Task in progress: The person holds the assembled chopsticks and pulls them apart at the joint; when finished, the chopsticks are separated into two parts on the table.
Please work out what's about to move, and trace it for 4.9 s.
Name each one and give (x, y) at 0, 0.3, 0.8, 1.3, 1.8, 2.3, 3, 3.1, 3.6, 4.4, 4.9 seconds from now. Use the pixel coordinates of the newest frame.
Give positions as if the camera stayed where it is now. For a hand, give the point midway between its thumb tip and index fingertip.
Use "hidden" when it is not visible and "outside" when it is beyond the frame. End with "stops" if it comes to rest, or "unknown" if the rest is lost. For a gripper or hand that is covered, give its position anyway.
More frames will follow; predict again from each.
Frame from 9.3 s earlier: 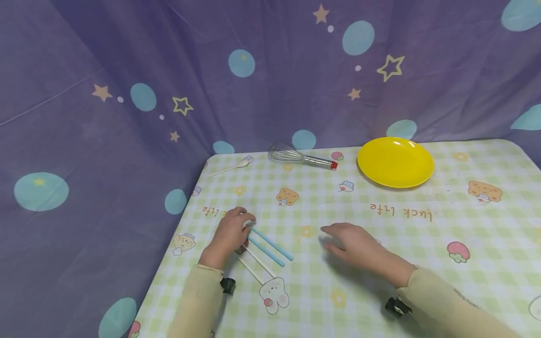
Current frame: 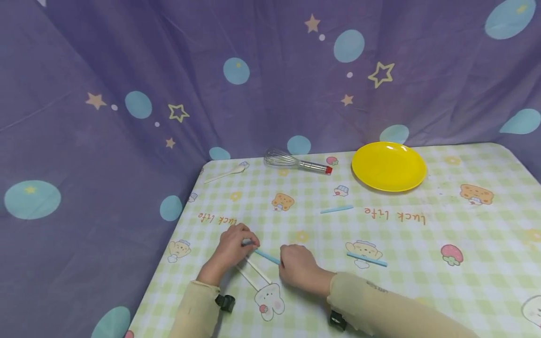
blue chopstick tip half: (249, 244) (253, 243) (268, 241) (287, 243) (312, 245) (327, 248) (330, 245) (330, 244) (331, 244) (325, 219) (336, 215)
blue chopstick handle half: (270, 258) (275, 255) (293, 246) (315, 242) (339, 246) (353, 252) (357, 250) (358, 250) (360, 249) (371, 240) (363, 252)
left hand: (252, 247) (254, 246) (266, 243) (286, 244) (313, 248) (332, 251) (336, 250) (336, 249) (337, 247) (321, 219) (328, 215)
right hand: (277, 265) (280, 259) (297, 249) (320, 242) (330, 247) (336, 251) (341, 250) (342, 250) (343, 248) (359, 240) (358, 252)

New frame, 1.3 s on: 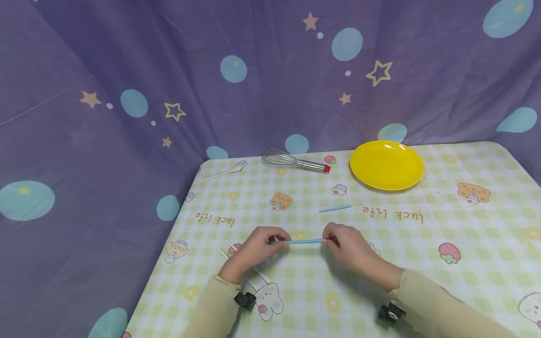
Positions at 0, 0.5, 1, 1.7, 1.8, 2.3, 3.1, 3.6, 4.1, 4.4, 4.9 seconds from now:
blue chopstick tip half: (286, 242) (311, 244) (326, 247) (329, 244) (329, 243) (330, 243) (323, 218) (334, 214) (340, 210) stops
blue chopstick handle half: (314, 241) (338, 245) (353, 251) (357, 250) (357, 249) (359, 249) (370, 238) (362, 251) stops
left hand: (284, 244) (311, 247) (331, 250) (335, 249) (335, 248) (335, 246) (319, 218) (326, 214) (331, 212) stops
right hand: (318, 241) (329, 246) (335, 250) (340, 249) (340, 249) (342, 247) (358, 239) (356, 251) stops

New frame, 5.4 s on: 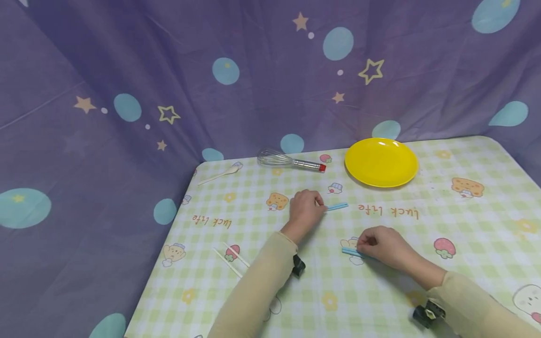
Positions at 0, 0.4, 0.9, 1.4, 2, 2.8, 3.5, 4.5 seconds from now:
white chopstick tip half: (233, 251) (233, 251) (233, 251) (233, 251) (241, 255) (264, 250) (291, 241) (319, 237)
white chopstick handle half: (245, 263) (245, 263) (245, 263) (245, 263) (261, 270) (287, 254) (315, 240) (345, 237)
left hand: (318, 207) (294, 217) (264, 237) (239, 252) (239, 257) (261, 250) (291, 241) (326, 236)
right hand: (351, 248) (327, 247) (291, 262) (268, 275) (264, 278) (292, 251) (317, 242) (330, 238)

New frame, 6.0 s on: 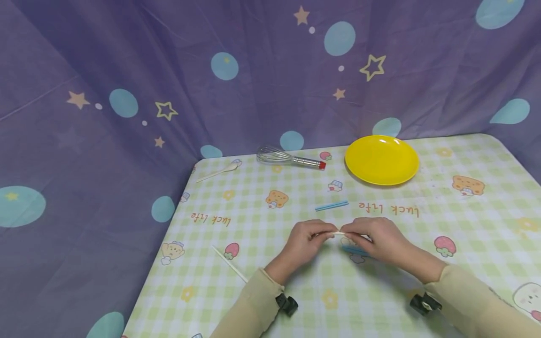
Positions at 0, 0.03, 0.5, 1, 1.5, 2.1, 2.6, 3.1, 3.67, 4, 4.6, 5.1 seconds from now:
white chopstick tip half: (325, 234) (325, 234) (318, 227) (322, 215) (335, 212) (337, 208) (336, 207) stops
white chopstick handle half: (354, 235) (354, 235) (366, 232) (364, 234) (357, 241) (358, 244) (358, 246) (362, 248) stops
white chopstick tip half: (222, 256) (222, 256) (222, 256) (222, 256) (222, 256) (222, 256) (222, 256) (222, 256) (222, 256) (223, 257) (223, 258) (235, 259)
white chopstick handle half: (241, 275) (241, 275) (241, 275) (241, 275) (241, 275) (241, 275) (241, 275) (241, 275) (241, 275) (241, 275) (243, 279) (256, 274)
left hand: (330, 232) (329, 232) (319, 225) (315, 215) (326, 210) (326, 209) (324, 209) (313, 207) (276, 221) (252, 234) (221, 259) (233, 261)
right hand: (337, 234) (338, 234) (349, 236) (355, 236) (350, 243) (352, 246) (352, 247) (348, 241) (316, 245) (295, 253) (279, 266) (280, 267)

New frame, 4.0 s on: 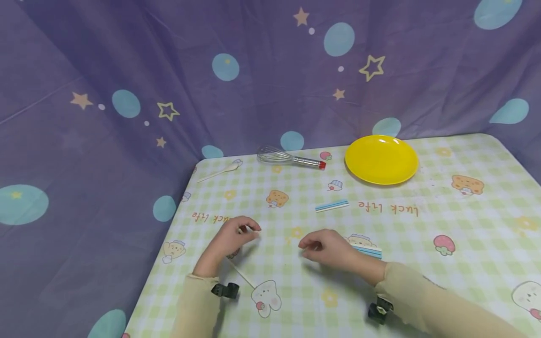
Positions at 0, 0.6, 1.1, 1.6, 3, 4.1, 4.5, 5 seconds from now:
white chopstick tip half: (223, 254) (224, 256) (235, 257) (263, 257) (293, 241) (323, 238) stops
white chopstick handle half: (244, 277) (243, 276) (256, 271) (285, 255) (325, 235) (350, 240) stops
left hand: (252, 232) (222, 257) (234, 260) (255, 257) (293, 242) (328, 240) stops
right hand: (295, 252) (280, 264) (280, 266) (283, 261) (328, 235) (332, 240) stops

